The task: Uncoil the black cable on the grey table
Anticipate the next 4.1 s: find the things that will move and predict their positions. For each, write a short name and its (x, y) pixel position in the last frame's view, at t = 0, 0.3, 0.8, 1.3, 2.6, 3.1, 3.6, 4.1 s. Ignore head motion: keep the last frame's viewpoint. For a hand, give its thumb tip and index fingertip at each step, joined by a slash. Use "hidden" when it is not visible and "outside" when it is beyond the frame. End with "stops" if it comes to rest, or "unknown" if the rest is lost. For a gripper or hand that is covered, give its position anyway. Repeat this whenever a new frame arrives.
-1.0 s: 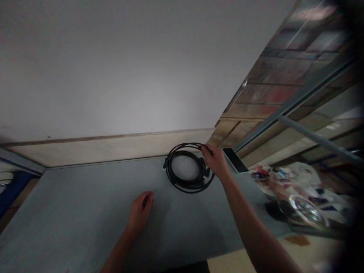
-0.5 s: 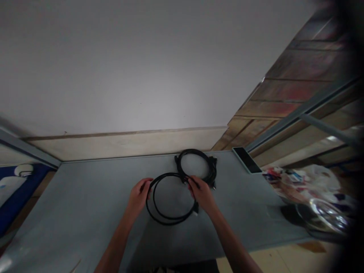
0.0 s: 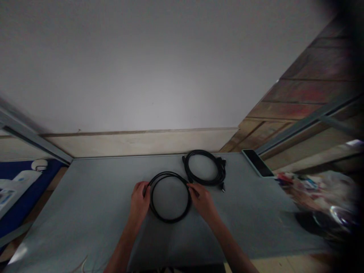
single black cable: (170, 196) (170, 197) (171, 196) (179, 205) (184, 205) (182, 207) (180, 203) (172, 203)
left hand: (149, 186)/(150, 183) (155, 191)/(157, 185) (138, 188)/(141, 186) (123, 206)/(128, 205) (160, 204)/(167, 202) (162, 192)/(164, 196) (121, 186)/(121, 184) (118, 191)/(120, 190)
right hand: (191, 188)/(186, 185) (176, 181)/(172, 171) (179, 181)/(175, 180) (191, 185)/(190, 185) (189, 186)/(187, 188) (190, 191)/(187, 191) (202, 186)/(198, 185) (198, 187)/(194, 182)

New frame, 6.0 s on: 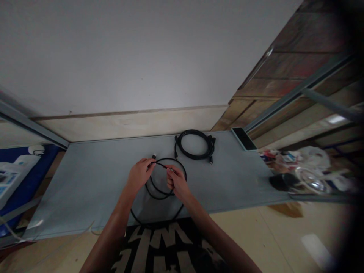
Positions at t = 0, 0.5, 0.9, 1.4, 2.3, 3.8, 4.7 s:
single black cable: (160, 188) (155, 191) (151, 193) (154, 192) (159, 193) (164, 183) (154, 194)
left hand: (155, 164)/(157, 161) (134, 165)/(134, 164) (123, 168)/(122, 166) (127, 172)/(127, 172) (150, 166)/(151, 164) unknown
right hand: (168, 168)/(167, 167) (171, 171)/(168, 169) (179, 172)/(175, 170) (187, 168)/(184, 165) (180, 166)/(177, 165) (204, 171)/(199, 167) (179, 165)/(175, 163)

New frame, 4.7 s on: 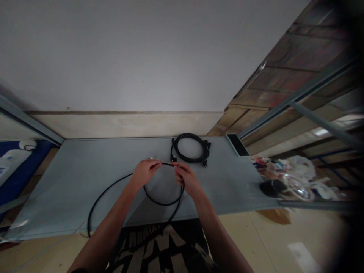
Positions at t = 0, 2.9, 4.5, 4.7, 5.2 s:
single black cable: (148, 194) (142, 182) (148, 186) (144, 182) (138, 168)
right hand: (175, 166)/(171, 165) (179, 162)/(180, 165) (212, 178)/(209, 177) (200, 171)/(196, 168) (171, 175)/(169, 178)

